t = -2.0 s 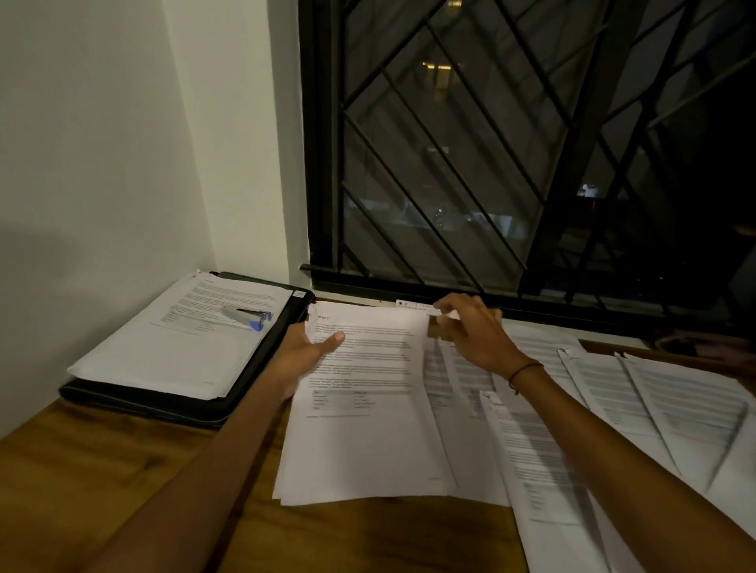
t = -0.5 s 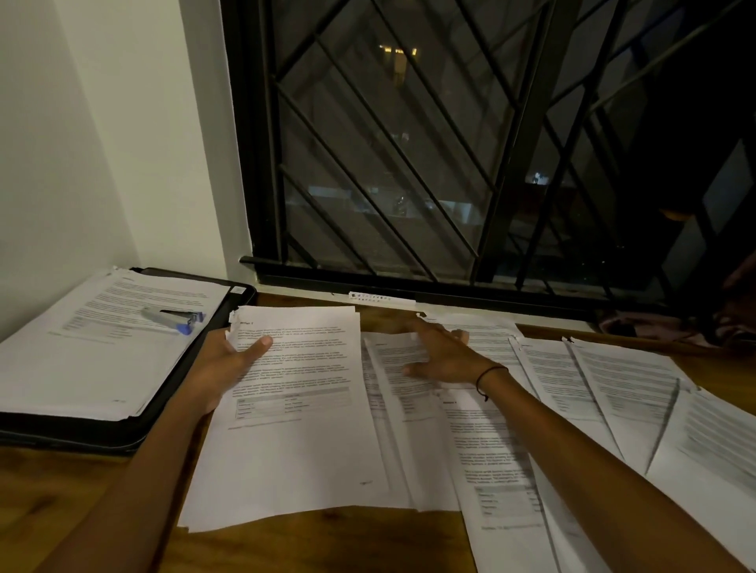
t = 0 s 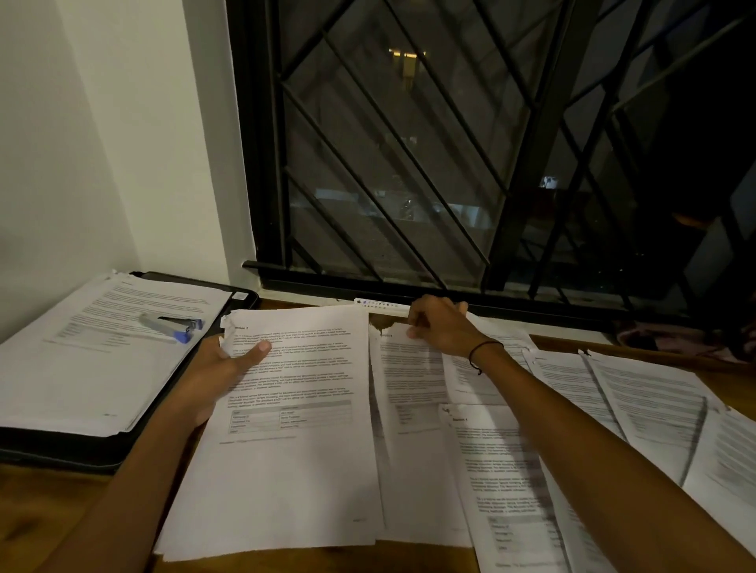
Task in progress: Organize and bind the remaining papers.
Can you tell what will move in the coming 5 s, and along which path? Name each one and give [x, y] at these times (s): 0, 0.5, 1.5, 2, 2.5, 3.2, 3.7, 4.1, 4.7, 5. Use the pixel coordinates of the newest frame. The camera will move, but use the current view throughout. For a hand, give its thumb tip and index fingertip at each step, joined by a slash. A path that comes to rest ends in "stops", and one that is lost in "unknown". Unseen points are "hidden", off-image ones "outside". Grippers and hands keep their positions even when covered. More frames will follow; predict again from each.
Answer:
gathered stack of printed papers: [287, 423] [309, 433] [321, 367] [347, 300] [350, 338] [341, 394] [384, 377] [423, 370] [429, 364] [436, 359]
stapled printed packet: [419, 431] [416, 413] hidden hidden hidden hidden hidden hidden hidden hidden
left hand: [272, 348]/[273, 339] [291, 351]/[293, 339] [274, 305]/[268, 290] [321, 256]/[308, 243] [325, 309]/[318, 295] [326, 364]/[320, 349] [371, 355]/[360, 348] [411, 339]/[398, 327] [421, 333]/[408, 323] [424, 328]/[408, 319]
right hand: [410, 333]/[413, 330] [368, 304]/[369, 303] [347, 328]/[336, 308] [370, 290]/[376, 269] [402, 334]/[401, 322] [475, 431]/[470, 390] [503, 415]/[514, 365] [548, 452]/[564, 390] [558, 441]/[561, 398] [551, 445]/[555, 401]

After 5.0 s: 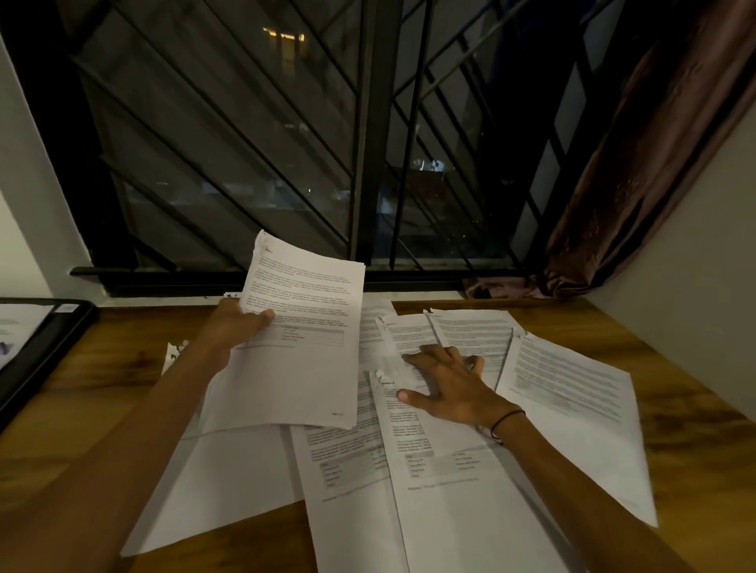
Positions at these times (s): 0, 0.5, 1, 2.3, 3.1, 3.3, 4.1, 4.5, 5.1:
gathered stack of printed papers: [295, 337] [314, 333] [323, 334] [315, 323] [360, 322] [358, 317] [337, 279] [317, 261] [304, 339]
stapled printed packet: [475, 339] [475, 339] [467, 365] [443, 297] [425, 312] [414, 307] hidden hidden hidden
left hand: [277, 310]/[264, 303] [299, 305]/[287, 301] [311, 303]/[299, 299] [300, 288]/[294, 273] [339, 290]/[335, 275] [338, 285]/[331, 271] [304, 273]/[294, 254] [283, 260]/[276, 256] [280, 321]/[274, 326]
right hand: [399, 391]/[406, 354] [409, 375]/[418, 341] [435, 339]/[449, 311] [454, 215]/[462, 218] [408, 209]/[409, 226] [398, 197]/[396, 219] [361, 280]/[370, 257] [368, 259]/[368, 258] [409, 348]/[402, 307]

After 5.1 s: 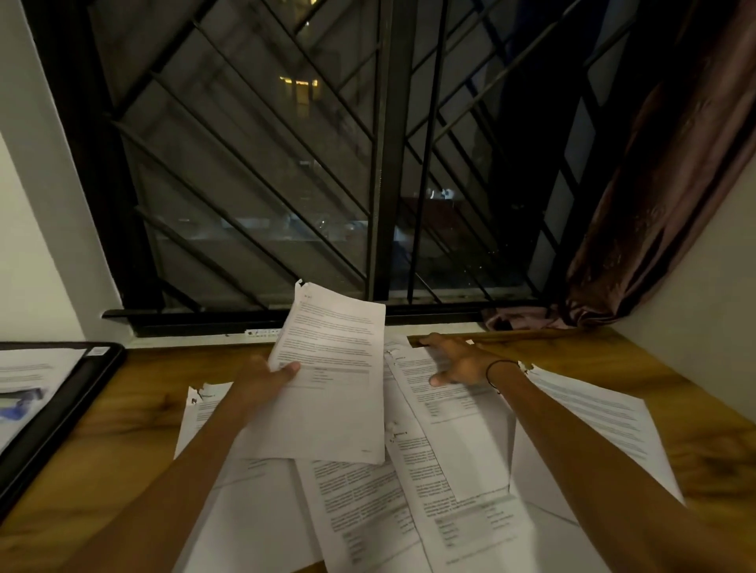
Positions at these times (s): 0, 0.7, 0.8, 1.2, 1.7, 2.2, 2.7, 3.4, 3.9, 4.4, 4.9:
gathered stack of printed papers: [325, 378] [327, 378] [326, 377] [321, 375] [355, 373] [348, 331] [358, 317] [323, 327] [271, 380] [254, 381] [260, 376]
stapled printed packet: [455, 419] [443, 406] [444, 397] [441, 374] [405, 359] hidden hidden hidden hidden hidden hidden
stapled printed packet: [379, 399] [379, 399] [379, 399] [379, 399] [379, 399] [379, 399] [379, 399] [379, 399] [379, 399] [348, 368] [363, 348]
left hand: [301, 360]/[296, 366] [299, 363]/[295, 365] [297, 362]/[293, 364] [297, 361]/[293, 362] [326, 341]/[323, 339] [313, 318]/[304, 310] [332, 309]/[323, 291] [295, 315]/[288, 305] [251, 365]/[240, 365] [239, 369]/[223, 371] [242, 365]/[229, 363]
right hand: [431, 386]/[422, 343] [434, 342]/[435, 339] [436, 326]/[437, 323] [430, 303]/[435, 297] [392, 270]/[396, 270] [383, 299]/[397, 276] [381, 287]/[382, 261] [377, 276]/[364, 282] [390, 387]/[391, 342] [417, 373]/[420, 340] [431, 343]/[427, 338]

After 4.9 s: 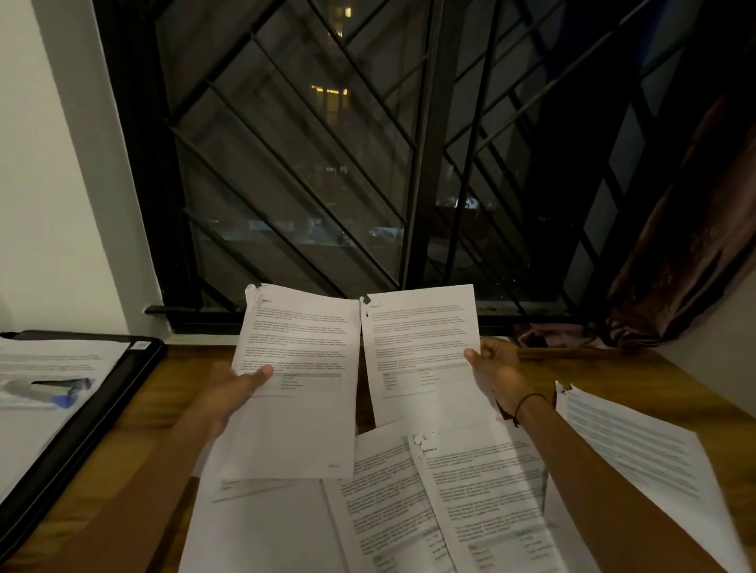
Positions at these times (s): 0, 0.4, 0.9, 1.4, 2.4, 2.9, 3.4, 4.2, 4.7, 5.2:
gathered stack of printed papers: [294, 380] [293, 368] [376, 329] [407, 316] [429, 375] [445, 388] [446, 392] [365, 357] [346, 340] [351, 335]
stapled printed packet: [490, 506] [490, 506] [490, 506] [490, 506] [490, 506] [490, 506] [490, 506] [490, 506] outside [531, 572]
stapled printed packet: [638, 475] [638, 475] [638, 475] [638, 475] [638, 475] [653, 492] [613, 486] [630, 492] stops
left hand: [277, 368]/[265, 365] [278, 355]/[274, 346] [354, 320]/[341, 314] [382, 312]/[368, 300] [410, 349]/[398, 354] [431, 361]/[420, 367] [437, 367]/[427, 374] [352, 343]/[342, 339] [324, 328]/[312, 330] [328, 324]/[322, 319]
right hand: [464, 356]/[460, 351] [471, 350]/[472, 348] [440, 290]/[421, 302] [433, 308]/[443, 293] [504, 409]/[535, 403] [567, 417]/[592, 390] [568, 420]/[580, 403] [496, 435]/[492, 402] [482, 460]/[474, 423] [477, 440]/[475, 415]

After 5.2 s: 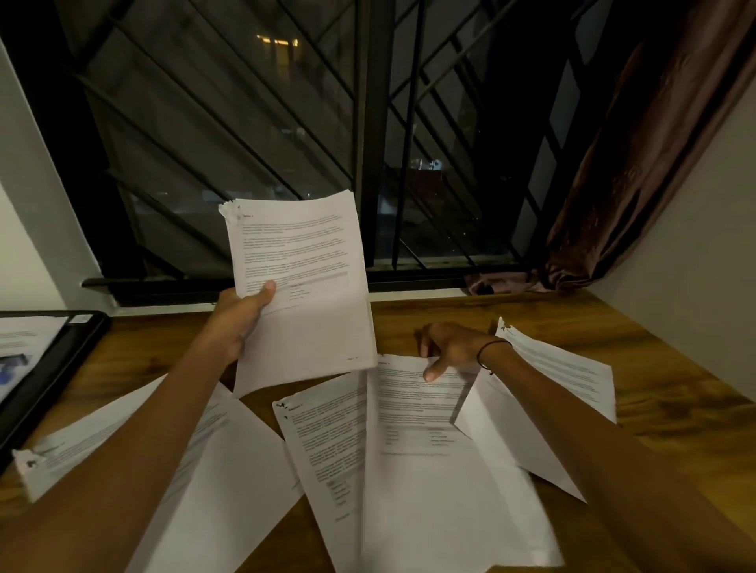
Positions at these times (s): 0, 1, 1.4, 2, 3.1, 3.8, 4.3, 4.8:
gathered stack of printed papers: [301, 292] [337, 307] [354, 295] [351, 277] [344, 269] [329, 284] [322, 282] [298, 298]
stapled printed packet: [443, 461] [401, 328] hidden hidden hidden hidden hidden hidden
left hand: [276, 282]/[272, 278] [312, 286]/[301, 284] [327, 281]/[313, 273] [327, 270]/[312, 256] [319, 270]/[304, 269] [299, 262]/[296, 219] [255, 261]/[247, 261] [235, 290]/[232, 293]
right hand: [426, 378]/[425, 357] [447, 201]/[433, 230] [380, 290]/[382, 265] [372, 275]/[379, 250] [357, 294]/[369, 270] [367, 255]/[360, 247] [367, 274]/[372, 258] [341, 299]/[358, 291]

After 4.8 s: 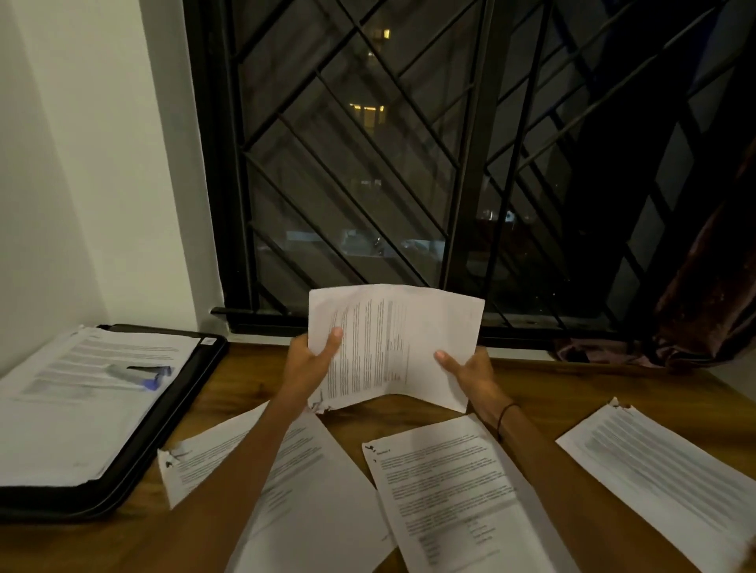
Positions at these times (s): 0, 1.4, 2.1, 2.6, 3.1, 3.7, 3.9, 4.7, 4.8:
gathered stack of printed papers: [393, 345] [294, 403] [291, 379] [295, 388] [300, 352] [335, 344] stops
small blue and silver stapler: [139, 376] [139, 376] [155, 332] [292, 279] [398, 335] hidden hidden hidden hidden
left hand: [342, 332]/[336, 334] [226, 371]/[236, 364] [214, 379]/[219, 368] [217, 362]/[237, 369] [211, 331]/[234, 328] [282, 349]/[270, 340] [266, 325]/[265, 325] [274, 330]/[272, 332] [276, 336]/[273, 336]
right hand: [433, 350]/[448, 343] [213, 306]/[212, 306] [147, 339]/[163, 326] [277, 289]/[288, 285] [369, 335]/[379, 330] [374, 345]/[386, 326] [367, 339]/[380, 317] [374, 338]/[382, 316] [370, 345]/[382, 320]

